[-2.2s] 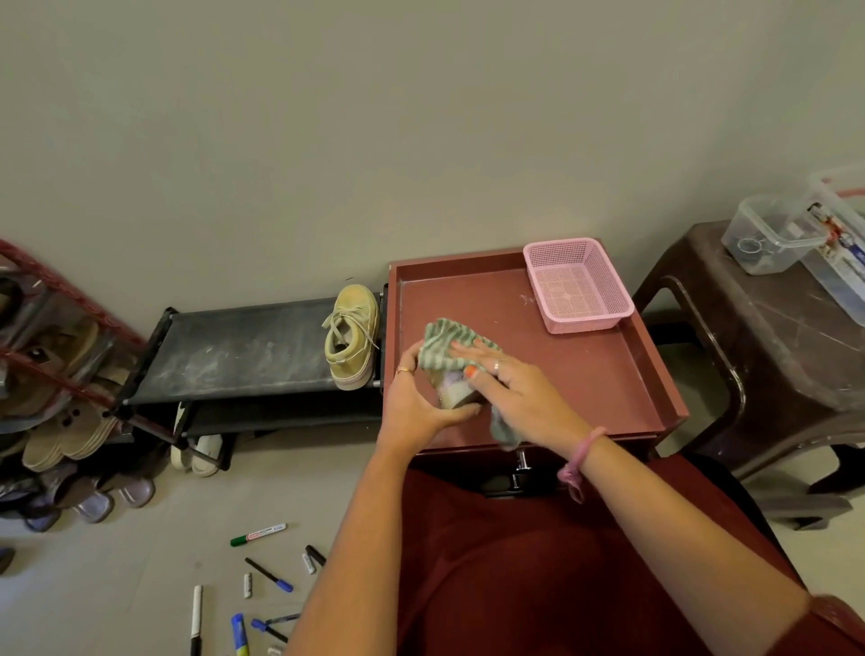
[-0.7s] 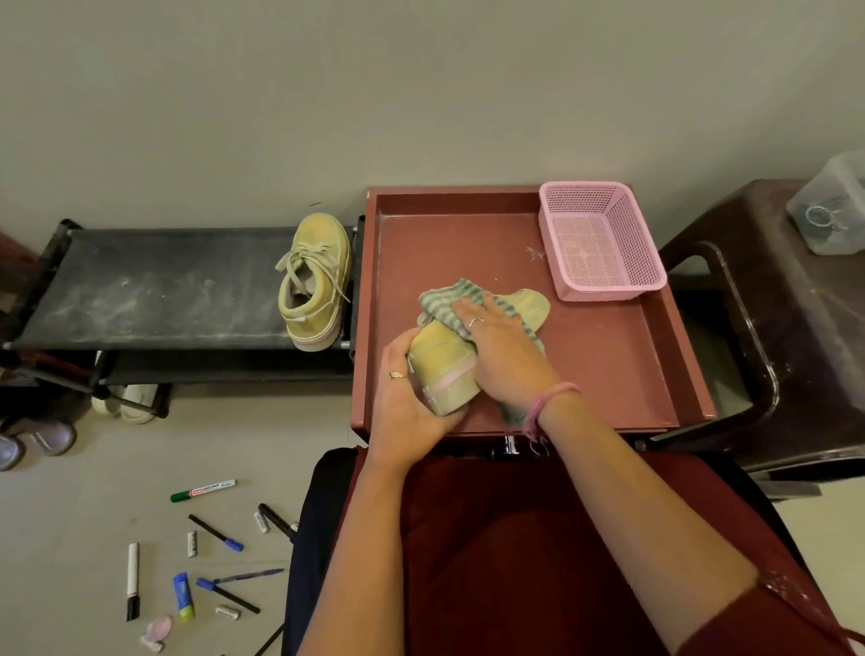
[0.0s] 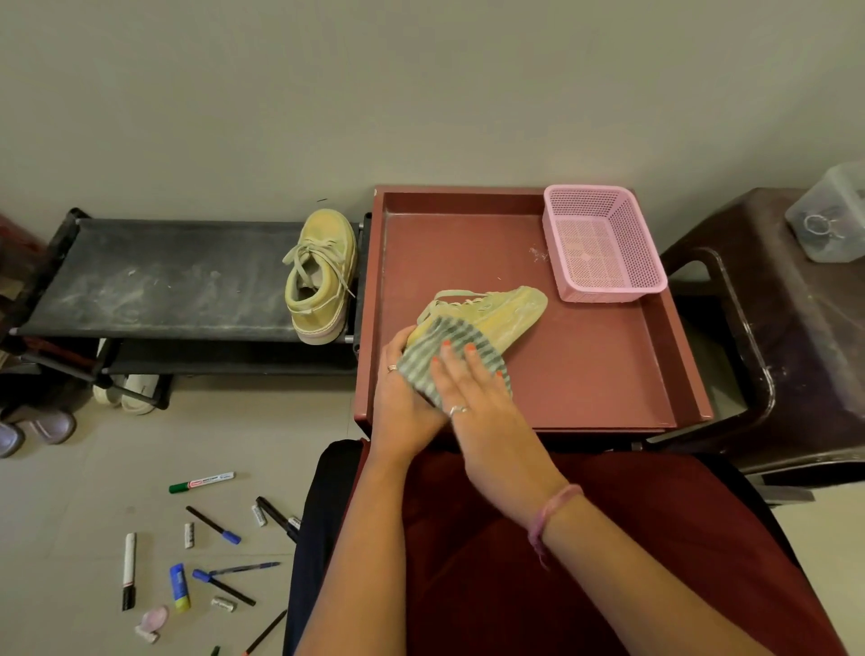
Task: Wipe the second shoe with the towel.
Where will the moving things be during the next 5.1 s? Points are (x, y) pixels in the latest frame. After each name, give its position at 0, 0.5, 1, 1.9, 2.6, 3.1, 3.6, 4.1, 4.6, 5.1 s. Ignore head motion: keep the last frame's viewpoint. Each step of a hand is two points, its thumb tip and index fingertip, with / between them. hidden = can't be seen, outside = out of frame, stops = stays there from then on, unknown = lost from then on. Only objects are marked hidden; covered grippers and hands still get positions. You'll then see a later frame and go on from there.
green striped towel: (449, 354) (466, 348) (489, 345) (505, 327) (506, 302) (457, 322) (469, 354) (472, 350) (504, 328) (523, 324)
left hand: (468, 387)/(428, 332) (469, 399)/(421, 334) (465, 404)/(417, 338) (470, 397)/(420, 330) stops
right hand: (479, 416)/(440, 358) (499, 404)/(460, 333) (520, 391)/(485, 332) (530, 356)/(505, 323) (519, 337)/(491, 295) (474, 347)/(453, 318) (493, 369)/(463, 335) (477, 389)/(465, 335) (519, 369)/(501, 327) (546, 379)/(523, 331)

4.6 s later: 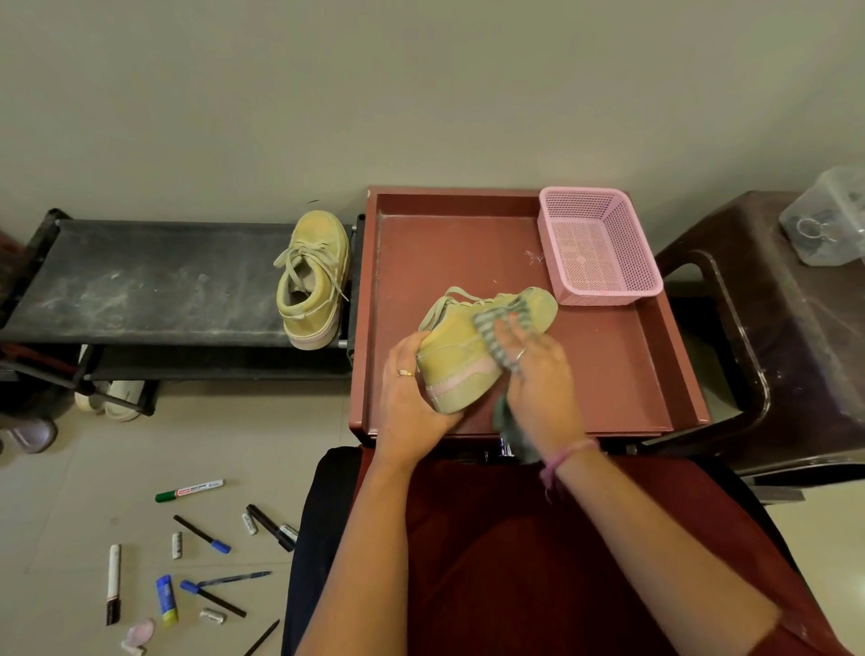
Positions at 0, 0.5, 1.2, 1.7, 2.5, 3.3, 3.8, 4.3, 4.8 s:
yellow sneaker: (473, 342) (473, 336) (475, 336) (486, 330) (481, 351) (488, 337) (481, 331) (475, 338) (476, 341)
green striped towel: (503, 333) (521, 328) (521, 324) (464, 335) (472, 313) (479, 386) (469, 375) (482, 324) (497, 320)
left hand: (473, 404)/(432, 336) (470, 401)/(425, 334) (471, 403)/(424, 336) (475, 402)/(430, 334) (488, 404)/(451, 340) (470, 403)/(431, 336) (466, 388)/(426, 332) (472, 404)/(430, 336) (470, 405)/(432, 335)
right hand: (518, 374)/(499, 331) (544, 383)/(521, 335) (535, 368)/(512, 313) (485, 365)/(467, 335) (502, 308)/(469, 292) (500, 421)/(468, 370) (472, 416)/(446, 374) (484, 341)/(468, 312) (500, 361)/(475, 316)

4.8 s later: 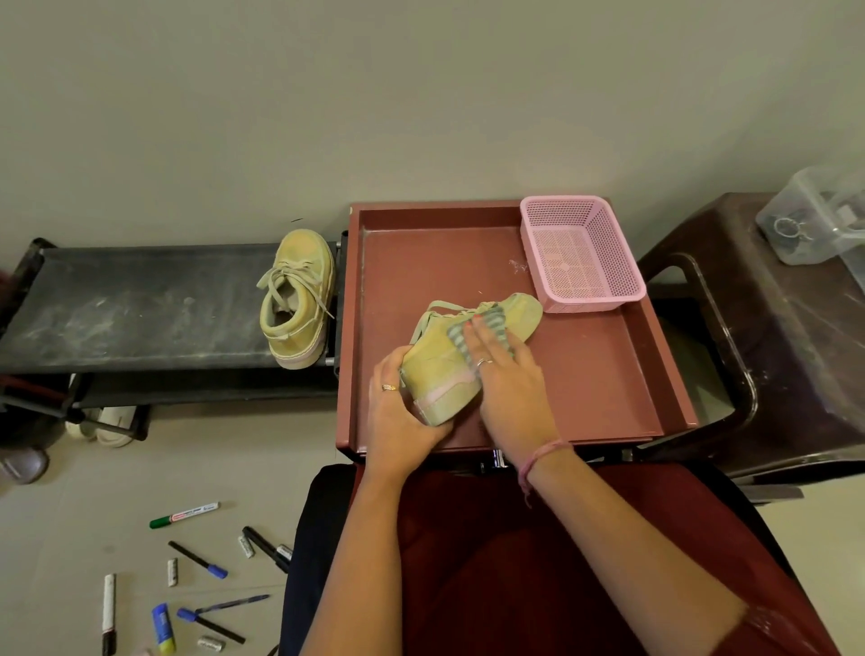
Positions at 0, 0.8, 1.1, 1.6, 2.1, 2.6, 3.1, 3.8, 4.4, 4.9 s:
yellow sneaker: (459, 354) (461, 357) (459, 346) (461, 346) (480, 362) (482, 362) (479, 361) (489, 355) (493, 355) (481, 362)
green striped towel: (478, 333) (499, 352) (454, 373) (520, 425) (543, 330) (548, 322) (546, 330) (481, 363) (481, 382) (570, 346)
left hand: (456, 419)/(415, 350) (442, 418)/(401, 345) (441, 413)/(396, 340) (467, 403)/(405, 342) (469, 414)/(420, 353) (473, 412)/(424, 355) (470, 409)/(421, 352) (456, 389)/(420, 356) (470, 402)/(427, 353) (466, 417)/(419, 357)
right hand: (483, 374)/(456, 330) (502, 413)/(483, 344) (475, 412)/(443, 368) (535, 387)/(516, 353) (547, 383)/(547, 322) (552, 373)/(556, 312) (547, 356)/(534, 314) (452, 387)/(452, 343) (477, 422)/(457, 373) (590, 348)/(583, 290)

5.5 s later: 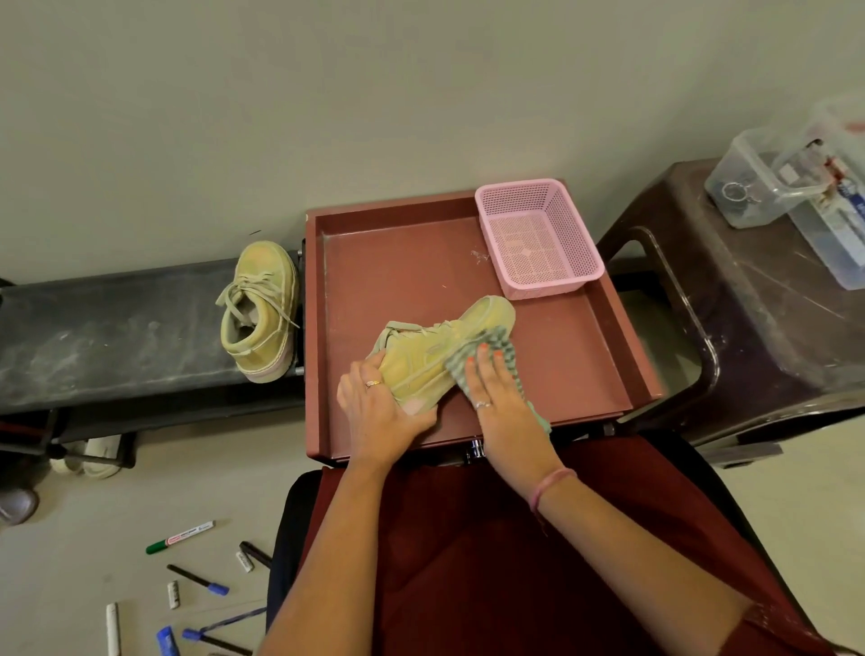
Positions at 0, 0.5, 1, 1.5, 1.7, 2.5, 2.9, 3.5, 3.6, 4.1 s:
yellow sneaker: (443, 352) (449, 367) (463, 382) (452, 370) (431, 372) (373, 365) (378, 361) (388, 362) stops
green striped towel: (489, 368) (568, 362) (532, 386) (510, 390) (479, 385) (371, 396) (381, 388) (462, 397) (480, 376) (392, 380)
left hand: (437, 408)/(382, 356) (435, 419)/(384, 359) (411, 409)/(397, 335) (429, 396)/(406, 369) (423, 404)/(451, 392) (352, 409)/(392, 386) (362, 402)/(399, 380) (369, 394)/(411, 382) (370, 393)/(414, 382) (379, 394)/(415, 376)
right hand: (504, 409)/(473, 357) (578, 333)/(566, 315) (540, 368)/(519, 356) (470, 422)/(498, 369) (450, 422)/(470, 376) (393, 424)/(362, 398) (394, 408)/(374, 376) (469, 371)/(451, 365) (478, 339)/(469, 332) (412, 384)/(387, 371)

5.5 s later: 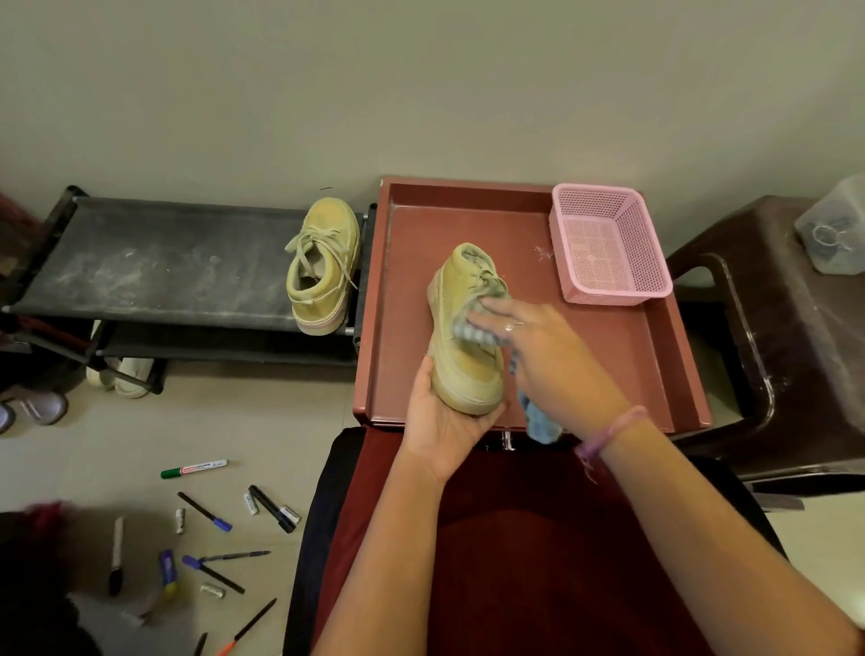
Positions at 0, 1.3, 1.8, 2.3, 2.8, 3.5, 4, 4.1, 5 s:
yellow sneaker: (465, 329) (464, 325) (461, 324) (454, 307) (455, 314) (442, 311) (454, 313) (455, 312) (466, 326)
green striped towel: (487, 325) (501, 352) (496, 350) (481, 375) (462, 284) (550, 420) (460, 373) (464, 371) (531, 425)
left hand: (438, 355)/(479, 348) (437, 357)/(477, 351) (429, 360)/(472, 353) (432, 362)/(475, 353) (439, 362)/(469, 352) (429, 353)/(451, 358) (432, 368)/(464, 368) (429, 366)/(463, 365) (434, 373)/(464, 378)
right hand: (510, 345)/(461, 306) (514, 399)/(495, 330) (511, 393)/(484, 330) (480, 420)/(460, 384) (470, 314)/(450, 293) (562, 390)/(533, 353) (474, 445)/(452, 382) (477, 431)/(451, 383) (551, 386)/(521, 354)

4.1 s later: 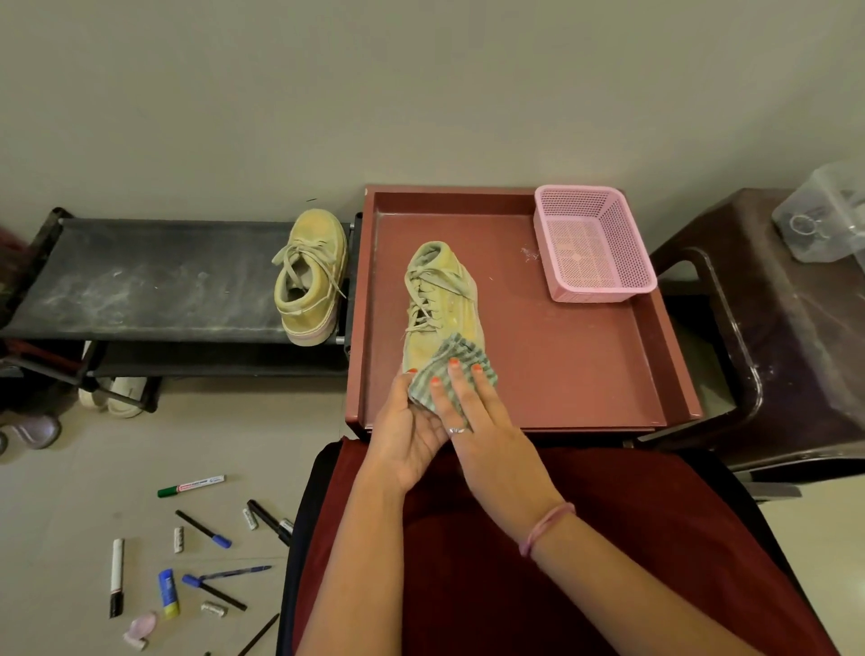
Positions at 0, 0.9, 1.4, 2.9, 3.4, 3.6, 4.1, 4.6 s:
yellow sneaker: (442, 317) (454, 330) (441, 323) (456, 335) (455, 335) (455, 338) (460, 339) (454, 327)
green striped towel: (453, 375) (521, 425) (451, 337) (475, 331) (478, 338) (489, 307) (493, 325) (473, 346)
left hand: (418, 371)/(452, 369) (424, 378)/(454, 381) (453, 386)/(439, 366) (470, 392)/(444, 367) (469, 397)/(441, 368) (472, 399)/(438, 366) (475, 401)/(436, 371) (460, 388)/(450, 378)
right hand: (468, 433)/(440, 387) (540, 385)/(508, 355) (453, 366)/(428, 336) (486, 362)/(456, 322) (503, 368)/(452, 323) (525, 336)/(479, 292) (519, 360)/(476, 302) (487, 388)/(464, 321)

